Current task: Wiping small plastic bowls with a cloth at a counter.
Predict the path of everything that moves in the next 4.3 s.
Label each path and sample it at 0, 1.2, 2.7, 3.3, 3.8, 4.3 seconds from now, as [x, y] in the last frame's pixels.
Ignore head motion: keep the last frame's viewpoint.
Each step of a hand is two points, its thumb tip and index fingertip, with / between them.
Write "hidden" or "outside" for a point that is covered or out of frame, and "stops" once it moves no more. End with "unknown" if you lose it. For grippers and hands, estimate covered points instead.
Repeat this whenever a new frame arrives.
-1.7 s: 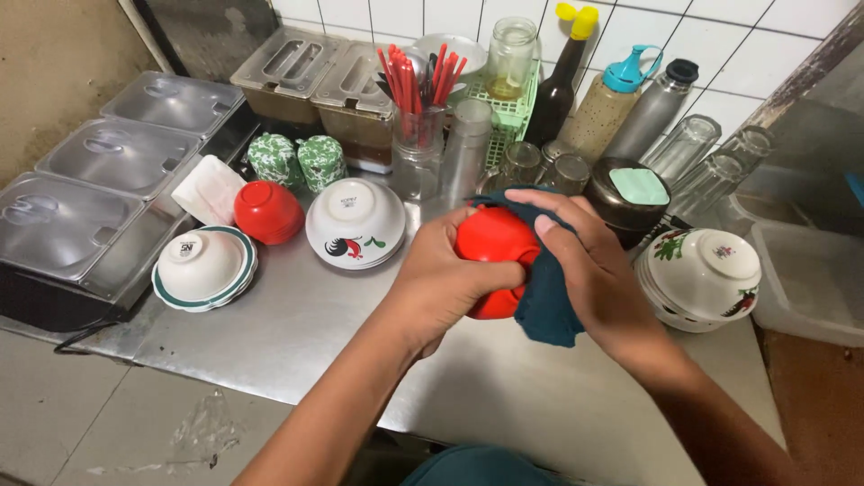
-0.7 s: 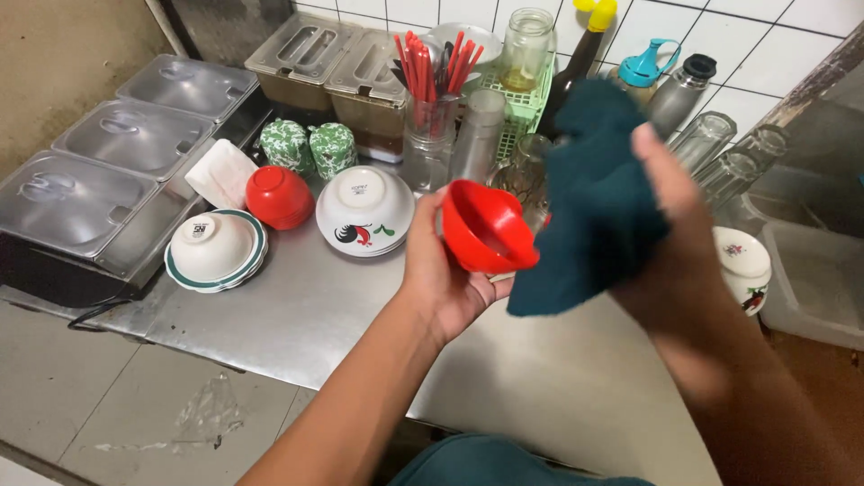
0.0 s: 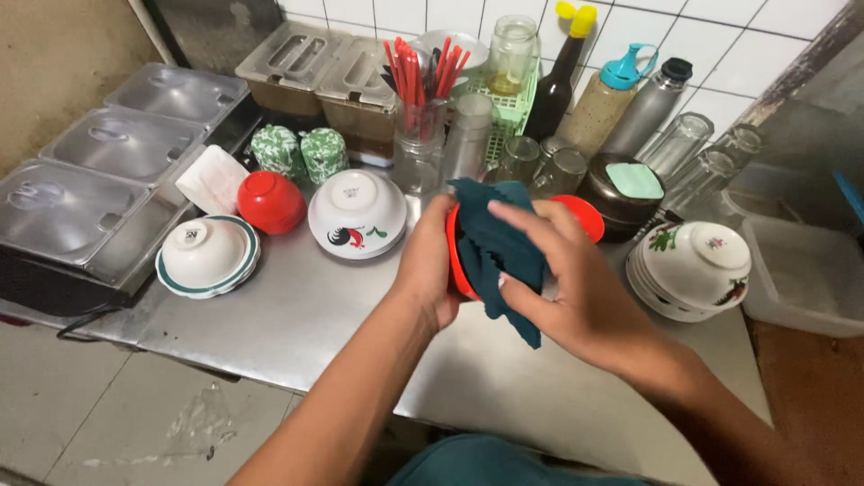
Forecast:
red plastic bowl: [463, 254] [476, 246] [429, 300] [417, 241] [360, 224] [241, 205]
dark teal cloth: [502, 254] [504, 263] [545, 292] [533, 312] stops
left hand: [447, 191]/[490, 201] [477, 191]/[487, 228] [395, 253]/[433, 258] [373, 194]/[432, 191] [330, 216]/[363, 219] [268, 219]/[263, 210]
right hand: [507, 280]/[498, 218] [500, 256]/[486, 231] [558, 273]/[556, 264] [500, 298]/[516, 227] [429, 231]/[412, 233] [294, 219]/[309, 227]

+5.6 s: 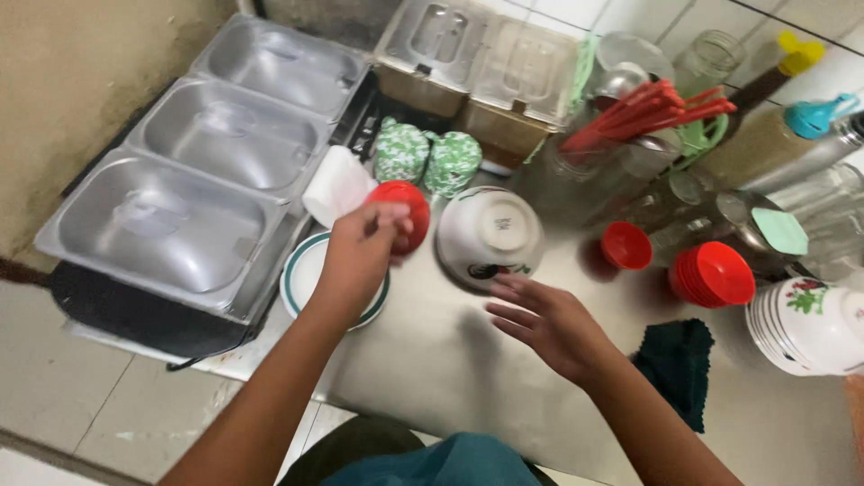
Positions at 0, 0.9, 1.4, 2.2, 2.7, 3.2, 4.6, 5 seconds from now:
red plastic bowl: [401, 215] [420, 221] stops
red plastic bowl: [721, 274] [728, 274] [793, 256] [845, 255] [816, 252] [825, 269] [690, 386] [677, 387]
small red plastic bowl: hidden hidden [742, 286] [742, 286] [742, 286] [742, 286] [721, 273] [729, 276]
left hand: [392, 220]/[408, 214] [605, 376]/[606, 363] [617, 386]/[616, 372] [630, 378]/[629, 365] [642, 385]/[639, 369] [641, 393]/[639, 379] [659, 377]/[649, 357] [650, 376]/[633, 359]
right hand: [523, 281]/[501, 278] [744, 285]/[745, 304] [823, 265]/[812, 284] outside [821, 277]/[843, 254] [836, 275]/[850, 255] [719, 281]/[719, 292] [731, 279]/[726, 288]

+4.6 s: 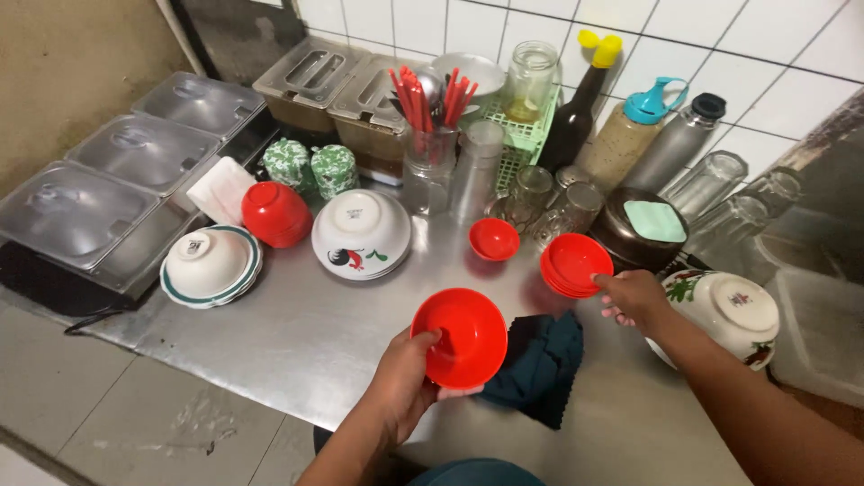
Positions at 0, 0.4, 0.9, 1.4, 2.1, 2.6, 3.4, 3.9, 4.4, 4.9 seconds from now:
dark teal cloth: [539, 364] [539, 364] [539, 364] [539, 364] [539, 364] [539, 364] [514, 370] [500, 281] [280, 239] [336, 249]
red plastic bowl: [459, 337] [453, 341] [458, 346] [482, 364] [471, 363] [459, 359] [462, 300] [412, 268] [335, 268] [348, 256]
small red plastic bowl: [579, 261] [585, 262] [611, 267] [693, 403] [619, 303] [589, 256] [576, 257] stops
left hand: [435, 330]/[451, 321] [430, 331]/[442, 325] [436, 339]/[452, 332] [461, 353]/[473, 350] [451, 353]/[463, 350] [438, 353]/[450, 348] [417, 272]/[467, 273] [376, 221]/[425, 235] [318, 219]/[364, 228] [345, 212]/[376, 214]
right hand: [596, 275]/[604, 288] [610, 272]/[611, 283] [641, 278]/[629, 282] [691, 418]/[663, 402] [635, 318]/[620, 318] [599, 268]/[604, 262] [520, 360]/[562, 327] [531, 266]/[556, 234] [334, 278]/[350, 233] [378, 253]/[385, 236]

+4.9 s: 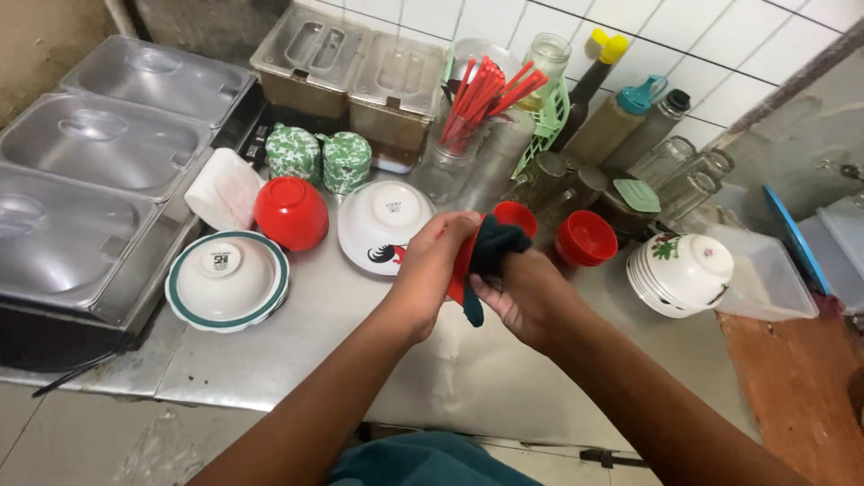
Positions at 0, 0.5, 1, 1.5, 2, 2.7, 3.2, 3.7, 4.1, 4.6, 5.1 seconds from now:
dark teal cloth: [490, 259] [472, 262] [450, 253] [462, 268] [440, 285] [419, 309] [434, 283] [443, 256] [436, 271] [437, 288] [439, 289]
red plastic bowl: [462, 262] [449, 259] [436, 256] [446, 264] [426, 257] [393, 292] [416, 260] [426, 234] [416, 244] [413, 259] [417, 266]
left hand: [464, 220]/[480, 218] [451, 216]/[471, 215] [433, 200]/[456, 220] [437, 218]/[456, 246] [408, 231]/[437, 249] [380, 259]/[401, 254] [394, 234]/[428, 256] [410, 211]/[436, 228] [414, 220]/[430, 221] [412, 237]/[430, 242] [411, 240]/[428, 241]
right hand: [486, 256]/[480, 238] [470, 234]/[465, 233] [440, 281]/[435, 248] [442, 301]/[442, 274] [421, 304]/[419, 281] [423, 268]/[410, 253] [422, 317]/[412, 276] [433, 294]/[416, 254] [429, 276]/[425, 241] [442, 255]/[433, 250] [457, 252]/[430, 252]

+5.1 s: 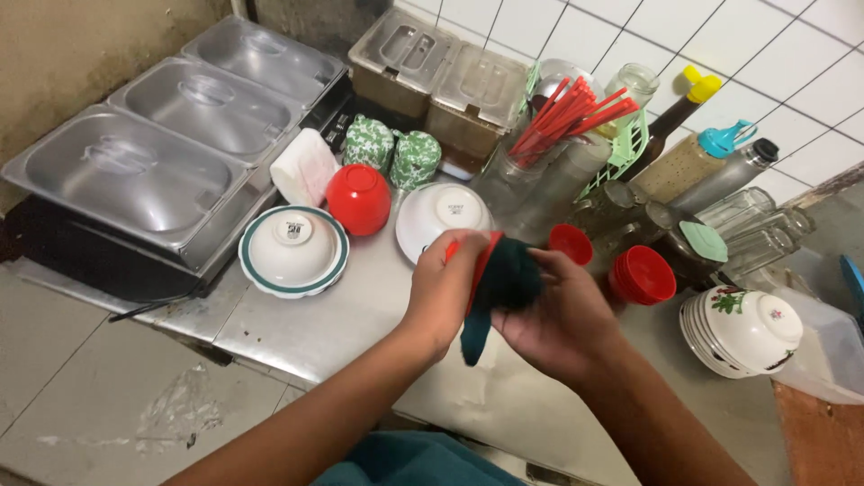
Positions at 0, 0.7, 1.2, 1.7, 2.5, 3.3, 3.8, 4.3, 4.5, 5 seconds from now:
dark teal cloth: [499, 286] [504, 282] [500, 315] [543, 257] [561, 216] [529, 229] [514, 266] [491, 282] [540, 290] [617, 251]
red plastic bowl: [475, 262] [478, 255] [484, 260] [465, 244] [510, 267] [465, 255] [479, 206] [477, 218] [468, 216] [488, 226]
left hand: [475, 235]/[489, 240] [476, 231]/[491, 242] [514, 257]/[491, 254] [454, 199]/[470, 215] [474, 186]/[542, 202] [473, 184]/[489, 176] [492, 208]/[501, 187] [476, 214]/[477, 193] [466, 196]/[469, 184] [471, 169]/[489, 189]
right hand: [517, 255]/[489, 252] [491, 289]/[488, 246] [513, 276]/[492, 278] [557, 252]/[551, 237] [673, 178]/[625, 164] [585, 292]/[595, 228] [536, 240]/[534, 194] [517, 278]/[537, 258] [555, 258]/[552, 251] [657, 168]/[644, 165]

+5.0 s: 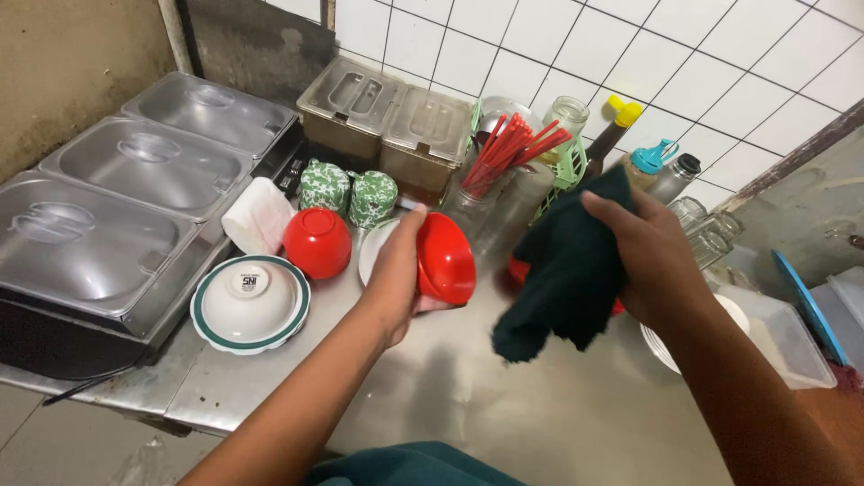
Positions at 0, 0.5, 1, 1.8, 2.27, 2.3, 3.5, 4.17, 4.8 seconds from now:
dark teal cloth: [567, 270] [424, 256] [466, 297] [470, 304] [480, 308] [482, 313] [549, 279] [550, 324] [545, 317]
red plastic bowl: [444, 258] hidden hidden [457, 264] [466, 274] [467, 278] [445, 250] [484, 278] [498, 278]
left hand: [421, 204]/[442, 221] [419, 218]/[450, 225] [457, 234]/[480, 238] [436, 206]/[489, 233] [444, 209]/[491, 238] [448, 211]/[493, 241] [422, 233]/[425, 225] [457, 258]/[471, 260] [528, 301]/[508, 281]
right hand: [590, 191]/[580, 187] [448, 278]/[426, 243] [462, 303]/[449, 273] [467, 299]/[462, 279] [472, 298]/[466, 280] [472, 297]/[466, 279] [533, 266]/[519, 255] [529, 256]/[495, 251] [547, 275]/[502, 273]

